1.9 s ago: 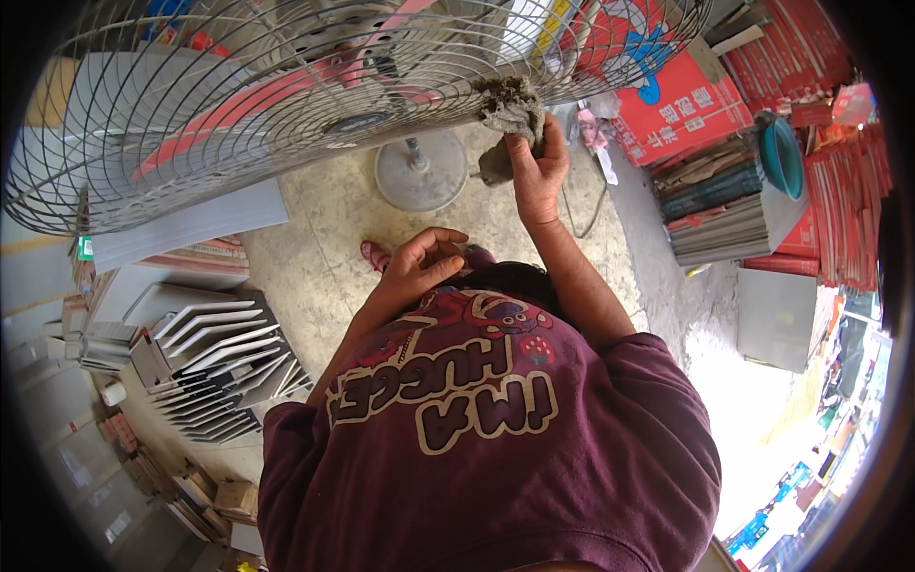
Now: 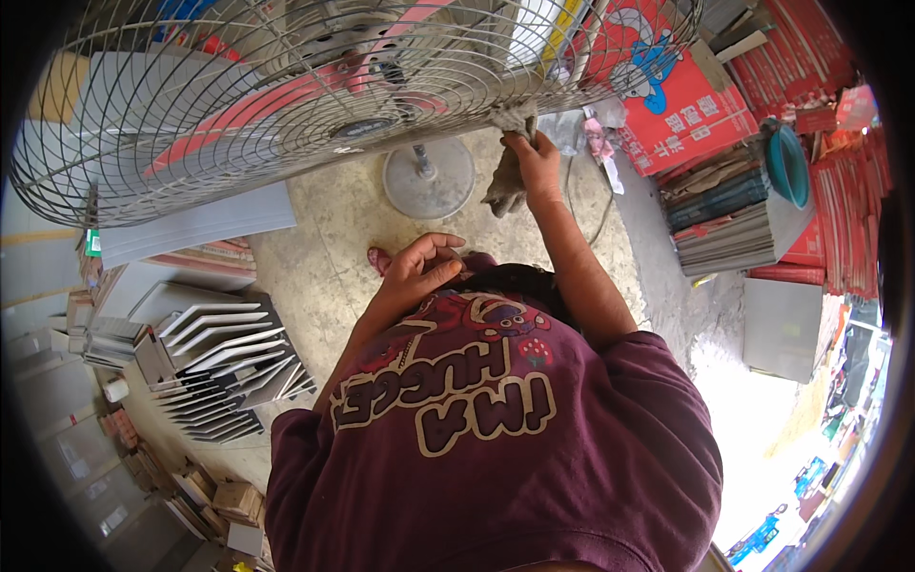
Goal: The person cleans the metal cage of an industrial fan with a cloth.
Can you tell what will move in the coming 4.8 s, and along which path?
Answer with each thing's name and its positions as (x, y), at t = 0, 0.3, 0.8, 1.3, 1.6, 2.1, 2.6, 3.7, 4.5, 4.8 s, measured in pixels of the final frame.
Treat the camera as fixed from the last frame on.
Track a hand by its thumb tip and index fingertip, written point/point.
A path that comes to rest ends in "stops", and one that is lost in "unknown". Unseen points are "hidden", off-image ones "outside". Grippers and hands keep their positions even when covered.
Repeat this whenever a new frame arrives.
dirty gray cloth glove: (509, 160) (557, 139) (523, 158) (560, 135) (536, 154) (542, 152) (559, 135) (553, 140) (430, 156) (441, 156)
right hand: (510, 134)/(511, 137) (564, 120)/(565, 116) (521, 136)/(530, 140) (568, 119)/(569, 117) (542, 131)/(548, 135) (548, 132)/(556, 140) (562, 127)/(568, 128) (551, 126)/(557, 139) (424, 169)/(435, 159) (435, 151)/(438, 142)

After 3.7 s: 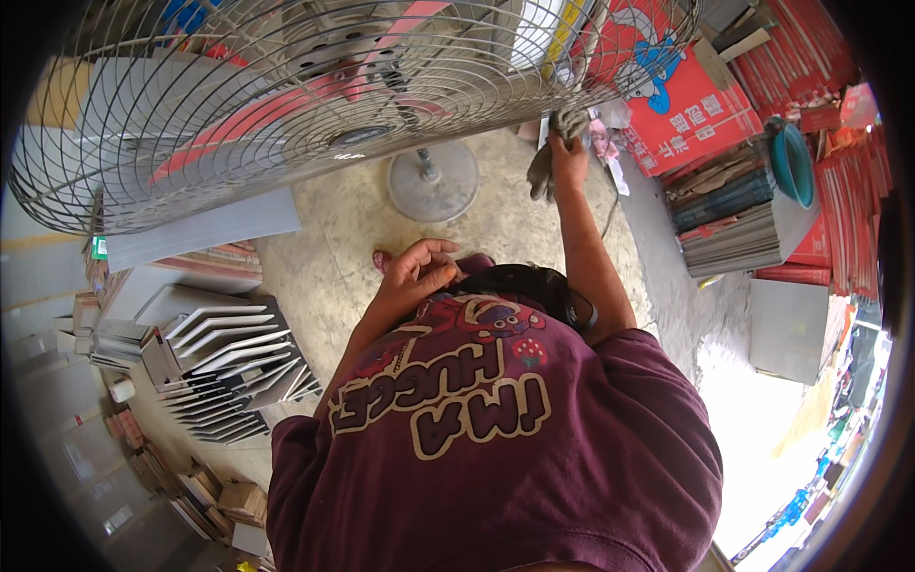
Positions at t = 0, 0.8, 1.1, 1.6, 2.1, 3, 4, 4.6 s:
dirty gray cloth glove: (553, 143) (428, 162) (439, 162) (513, 166) (522, 155) (424, 165) (524, 171) (502, 165)
right hand: (551, 130)/(558, 142) (422, 176)/(434, 165) (432, 158)/(436, 148) (516, 138)/(516, 138) (533, 128)/(530, 133) (416, 174)/(427, 163) (532, 139)/(531, 146) (497, 144)/(501, 151)

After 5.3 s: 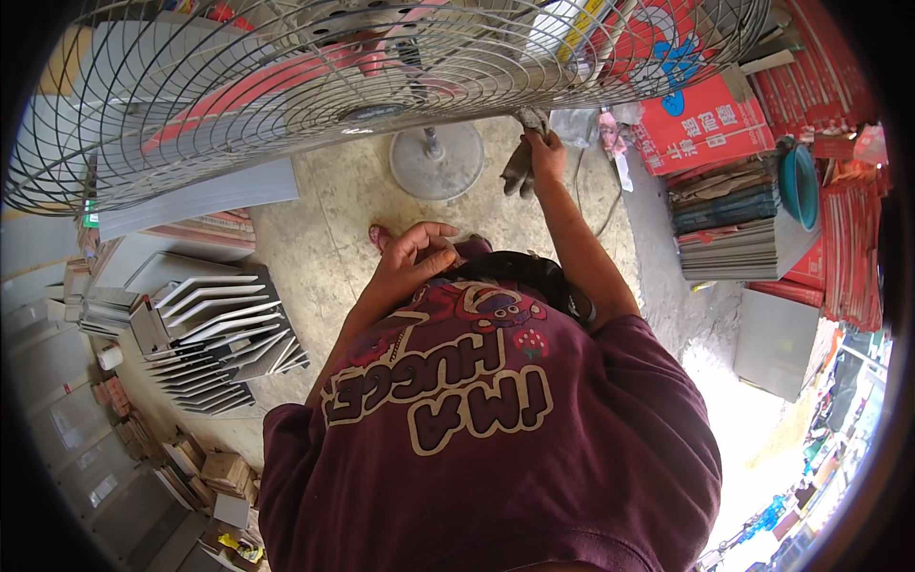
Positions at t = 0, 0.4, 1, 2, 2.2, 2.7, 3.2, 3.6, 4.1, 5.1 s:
dirty gray cloth glove: (523, 149) (491, 156) (446, 142) (496, 159) (477, 157) (478, 151) (417, 141) (458, 137) (450, 135) (408, 146)
left hand: (451, 253)/(456, 234) (450, 253)/(455, 234) (452, 254)/(457, 234) (436, 259)/(440, 238) (432, 259)/(436, 238) (433, 257)/(439, 237) (442, 254)/(448, 236) (448, 254)/(453, 236) (447, 251)/(451, 231) (406, 166)/(407, 147)
right hand: (525, 130)/(527, 134) (484, 135)/(495, 144) (440, 150)/(449, 142) (493, 137)/(495, 140) (468, 139)/(473, 141) (471, 145)/(477, 141) (424, 156)/(426, 130) (451, 142)/(455, 121) (438, 139)/(444, 129) (411, 174)/(413, 137)

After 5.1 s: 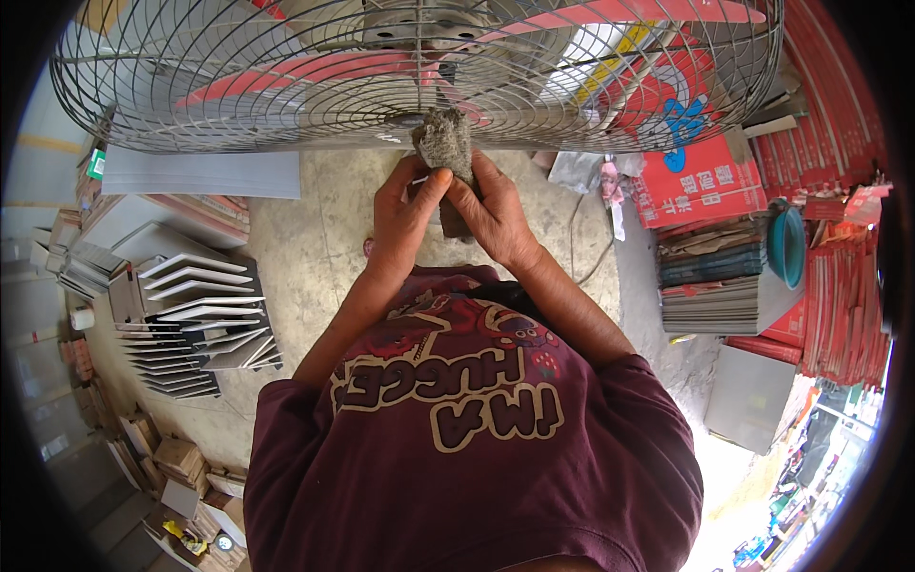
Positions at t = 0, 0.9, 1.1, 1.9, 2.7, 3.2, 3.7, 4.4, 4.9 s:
dirty gray cloth glove: (448, 157) (449, 185) (451, 180) (450, 179) (421, 150) (401, 153) (391, 157) (395, 167) (351, 153)
left hand: (445, 174)/(445, 158) (444, 163)/(455, 168) (450, 164)/(459, 167) (445, 165)/(460, 168) (416, 150)/(436, 139) (389, 141)/(415, 133) (368, 139)/(399, 129) (378, 153)/(404, 143) (315, 131)/(360, 113)
right hand: (446, 183)/(451, 150) (447, 184)/(443, 191) (446, 189)/(446, 189) (443, 199)/(446, 188) (423, 192)/(427, 175) (400, 197)/(411, 186) (388, 205)/(401, 193) (398, 220)/(408, 202) (354, 202)/(370, 169)

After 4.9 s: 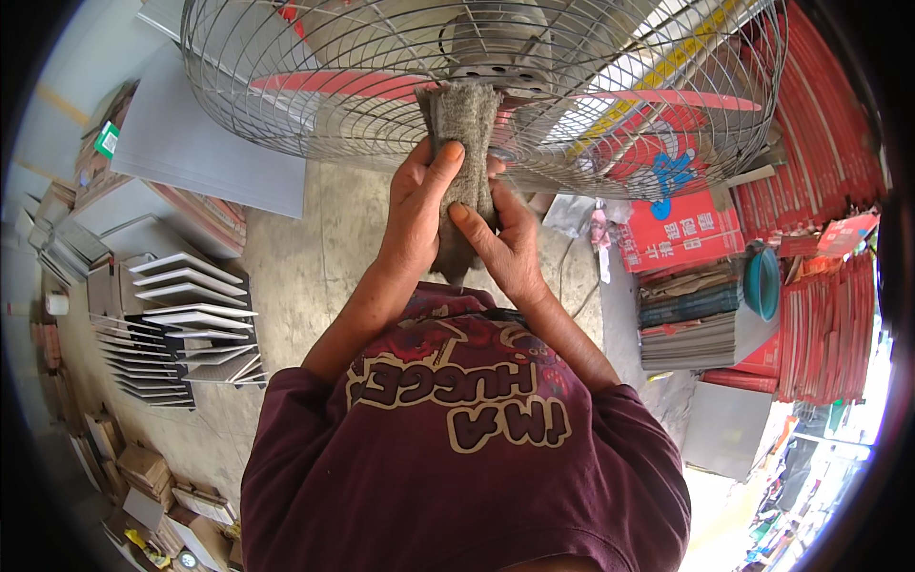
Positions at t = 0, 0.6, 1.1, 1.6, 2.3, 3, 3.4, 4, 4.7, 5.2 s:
dirty gray cloth glove: (462, 169) (452, 169) (415, 165) (443, 151) (410, 119) (330, 83) (353, 44) (213, 43) (254, 67) (299, 133)
left hand: (450, 142)/(476, 137) (444, 150)/(468, 148) (401, 147)/(430, 135) (438, 146)/(459, 138) (385, 116)/(419, 96) (283, 63)/(358, 30) (295, 38)/(376, 3) (173, 30)/outside (213, 30)/(279, 2) (277, 99)/(318, 81)
right hand: (455, 211)/(463, 186) (434, 217)/(448, 188) (404, 210)/(420, 174) (424, 207)/(445, 168) (405, 215)/(418, 160) (408, 212)/(416, 134) (356, 153)/(376, 106) (310, 164)/(317, 94) (406, 86)/(410, 32) (407, 66)/outside

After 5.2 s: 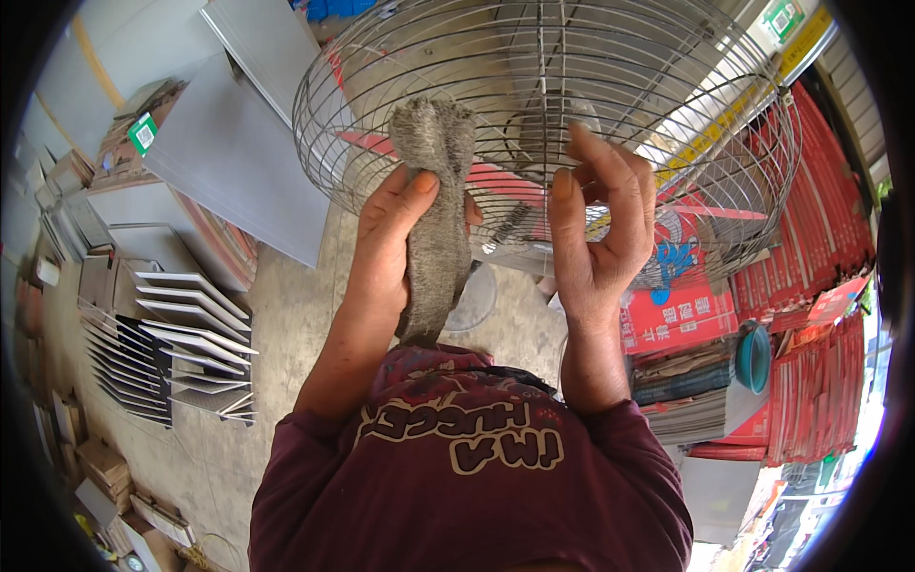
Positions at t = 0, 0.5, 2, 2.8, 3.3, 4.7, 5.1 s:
dirty gray cloth glove: (433, 212) (431, 221) (493, 212) (418, 202) (451, 161) (455, 72) (326, 110)
left hand: (424, 175)/(454, 167) (429, 217)/(439, 204) (497, 232)/(492, 211) (424, 210)/(409, 185) (437, 186)/(423, 147) (419, 100)/(423, 28) (327, 134)/(308, 84)
right hand: (550, 184)/(573, 133) (449, 242)/(469, 208) (512, 249)/(511, 230) (452, 269)/(455, 233) (465, 270)/(466, 242) (507, 236)/(520, 199) (530, 216)/(564, 170)

